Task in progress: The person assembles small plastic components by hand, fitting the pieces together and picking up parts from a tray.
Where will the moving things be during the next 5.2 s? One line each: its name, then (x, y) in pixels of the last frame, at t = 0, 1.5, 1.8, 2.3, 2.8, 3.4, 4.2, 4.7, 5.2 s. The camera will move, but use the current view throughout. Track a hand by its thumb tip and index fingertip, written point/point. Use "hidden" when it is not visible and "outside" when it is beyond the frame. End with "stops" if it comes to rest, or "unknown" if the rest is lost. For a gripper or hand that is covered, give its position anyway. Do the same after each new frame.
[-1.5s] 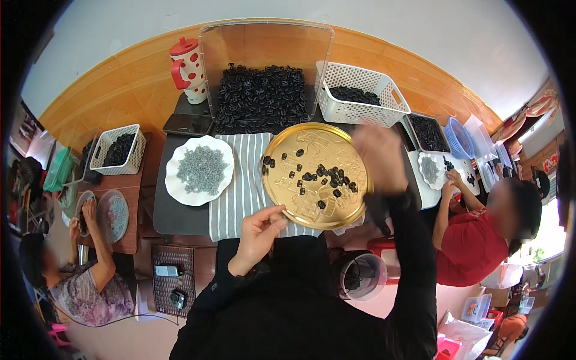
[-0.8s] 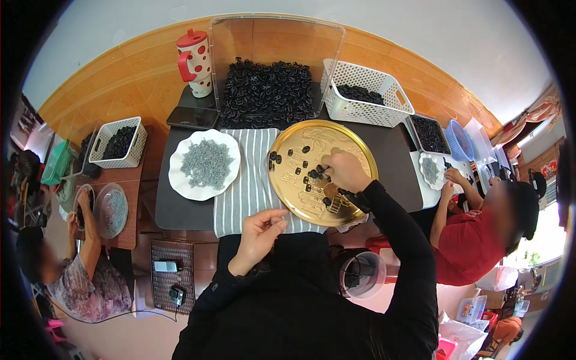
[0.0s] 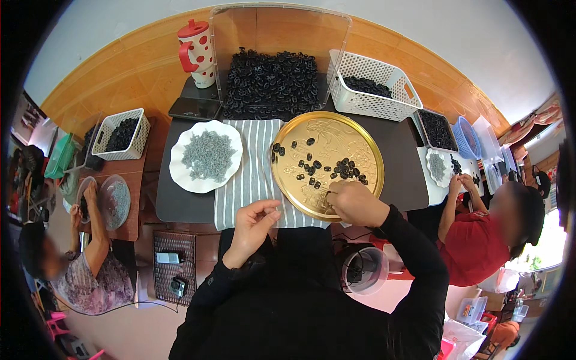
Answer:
small black plastic frame: (318, 184) (318, 184) (318, 184) (316, 186) (317, 197) (318, 202) (315, 207) (320, 200) (307, 199)
left hand: (278, 214)/(280, 203) (310, 196)/(310, 195) (304, 197)/(305, 195) (298, 200)/(298, 199) (302, 205)/(306, 204) (303, 205)/(307, 205) (306, 211)/(307, 210) (310, 207)/(313, 202) (298, 200)/(301, 199)
right hand: (336, 207)/(338, 203) (332, 200)/(331, 198) (344, 196)/(340, 192) (324, 187)/(323, 184) (318, 202)/(320, 196) (316, 207)/(318, 202) (317, 212)/(318, 207) (318, 207)/(320, 201) (348, 198)/(346, 193)

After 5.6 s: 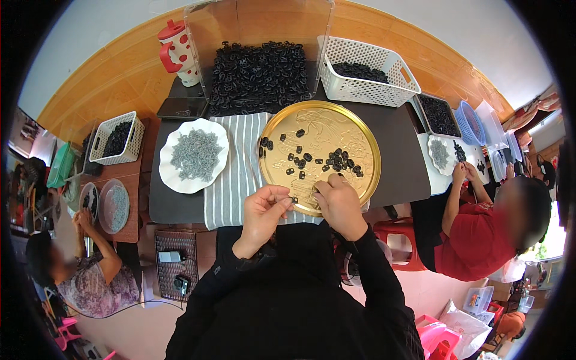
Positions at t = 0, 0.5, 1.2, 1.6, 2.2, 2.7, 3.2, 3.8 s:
black oval plastic cap: (318, 190) (315, 192) (309, 192) (305, 195) (302, 198) (304, 200) (305, 203) (306, 204)
small black plastic frame: (294, 200) (304, 207) stops
left hand: (288, 199)/(290, 191) (298, 207)/(303, 193) (300, 207)/(304, 186) (300, 205)/(305, 188) (298, 204)/(302, 192) (297, 205)/(303, 192) (298, 208)/(303, 195) (300, 210)/(305, 197)
right hand: (320, 194)/(321, 186) (319, 191)/(315, 186) (317, 192)/(316, 190) (313, 195)/(312, 193) (309, 200)/(309, 197) (305, 208)/(309, 197) (307, 209)/(311, 200) (306, 213)/(312, 202)

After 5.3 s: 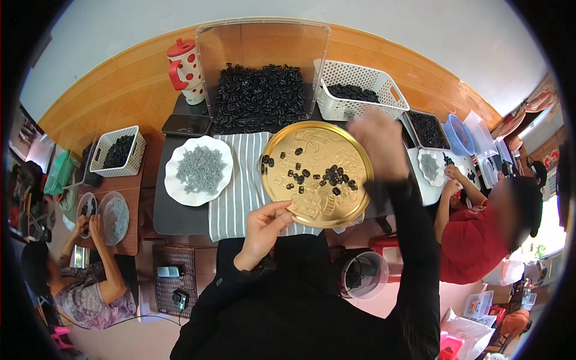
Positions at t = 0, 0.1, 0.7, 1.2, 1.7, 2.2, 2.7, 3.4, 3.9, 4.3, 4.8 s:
small black plastic frame: (301, 190) (301, 190) (301, 190) (325, 187) (348, 207) (330, 210) (325, 213) (327, 207) (324, 212) (324, 211) (306, 208)
left hand: (288, 217)/(292, 204) (286, 219)/(290, 207) (281, 220)/(284, 212) (311, 217)/(314, 212) (317, 225)/(318, 220) (318, 216)/(318, 214) (316, 217)/(316, 215) (317, 212)/(317, 213) (319, 218)/(322, 215) (321, 220)/(322, 213) (301, 208)/(302, 206)
right hand: (346, 150)/(346, 147) (354, 112)/(353, 103) (320, 181)/(317, 177) (332, 185)/(326, 181) (350, 210)/(349, 203) (336, 212)/(333, 205) (330, 213)/(328, 206) (330, 211)/(329, 203) (329, 213)/(328, 208) (326, 213)/(328, 209) (348, 191)/(349, 188)

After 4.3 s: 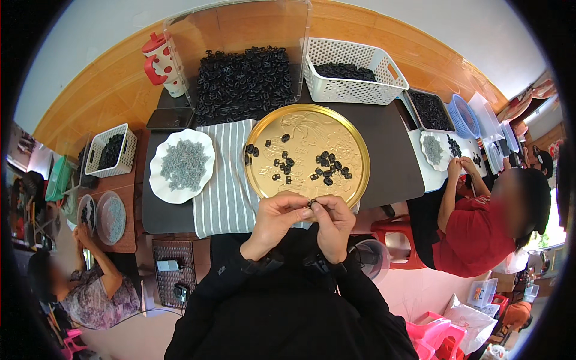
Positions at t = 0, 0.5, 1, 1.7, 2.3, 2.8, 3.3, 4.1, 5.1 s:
small black plastic frame: (311, 203) (292, 201) (290, 206) (296, 211) stops
black oval plastic cap: (328, 181) (328, 181) (319, 187) (308, 196) (312, 200) (316, 202) (304, 198) (295, 207) (295, 209)
left hand: (308, 213)/(309, 206) (286, 202)/(286, 199) (284, 206)/(284, 202) (290, 211)/(293, 195) (288, 212)/(292, 198) (287, 213)/(290, 200) (293, 215)/(296, 195) (293, 213)/(296, 199) (291, 217)/(295, 201)
right hand: (314, 206)/(315, 201) (338, 181)/(340, 177) (326, 181)/(327, 181) (311, 201)/(309, 195) (320, 198)/(315, 194) (324, 203)/(318, 197) (311, 198)/(309, 198) (302, 205)/(301, 203) (297, 219)/(297, 203)

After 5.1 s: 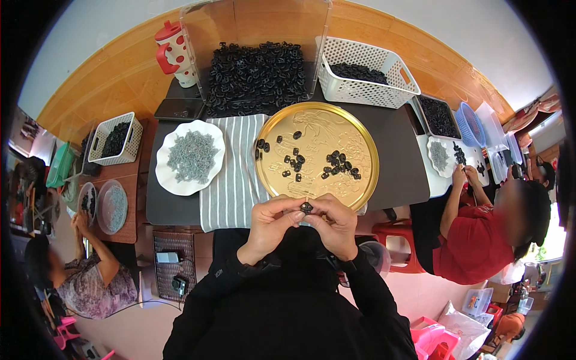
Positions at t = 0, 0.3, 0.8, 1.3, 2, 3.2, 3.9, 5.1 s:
small black plastic frame: (298, 177) (298, 177) (298, 177) (298, 177) hidden hidden (298, 178) (301, 206)
left hand: (301, 214)/(306, 199) (301, 216)/(306, 203) (304, 218)/(308, 207) (290, 210)/(293, 193) (270, 209)/(274, 199) (269, 202)/(271, 192) (292, 181)/(296, 173) (296, 207)/(302, 201)
right hand: (306, 217)/(308, 201) (307, 218)/(310, 205) (310, 221)/(313, 209) (369, 115)/(368, 102) (304, 173)/(302, 171) (285, 168)/(285, 164) (327, 199)/(326, 198) (310, 203)/(307, 203)

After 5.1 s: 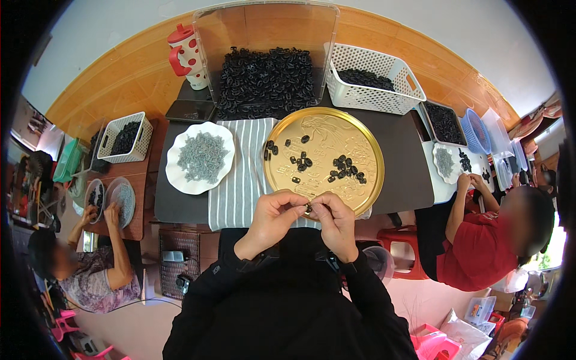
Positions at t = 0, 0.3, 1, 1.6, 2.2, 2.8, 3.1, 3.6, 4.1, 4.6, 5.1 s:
black oval plastic cap: (331, 179) (331, 179) (331, 179) (331, 179) (341, 189) (337, 193) (335, 189) (326, 195) (319, 197) (313, 200) (312, 200)
right hand: (316, 205)/(314, 205) (315, 205)/(313, 206) (312, 206)/(313, 209) (324, 204)/(322, 198) (346, 195)/(340, 186) (340, 197)/(336, 191) (339, 192)/(335, 184) (344, 186)/(343, 179) (321, 201)/(322, 198) (319, 199)/(317, 195) (317, 200)/(316, 197)

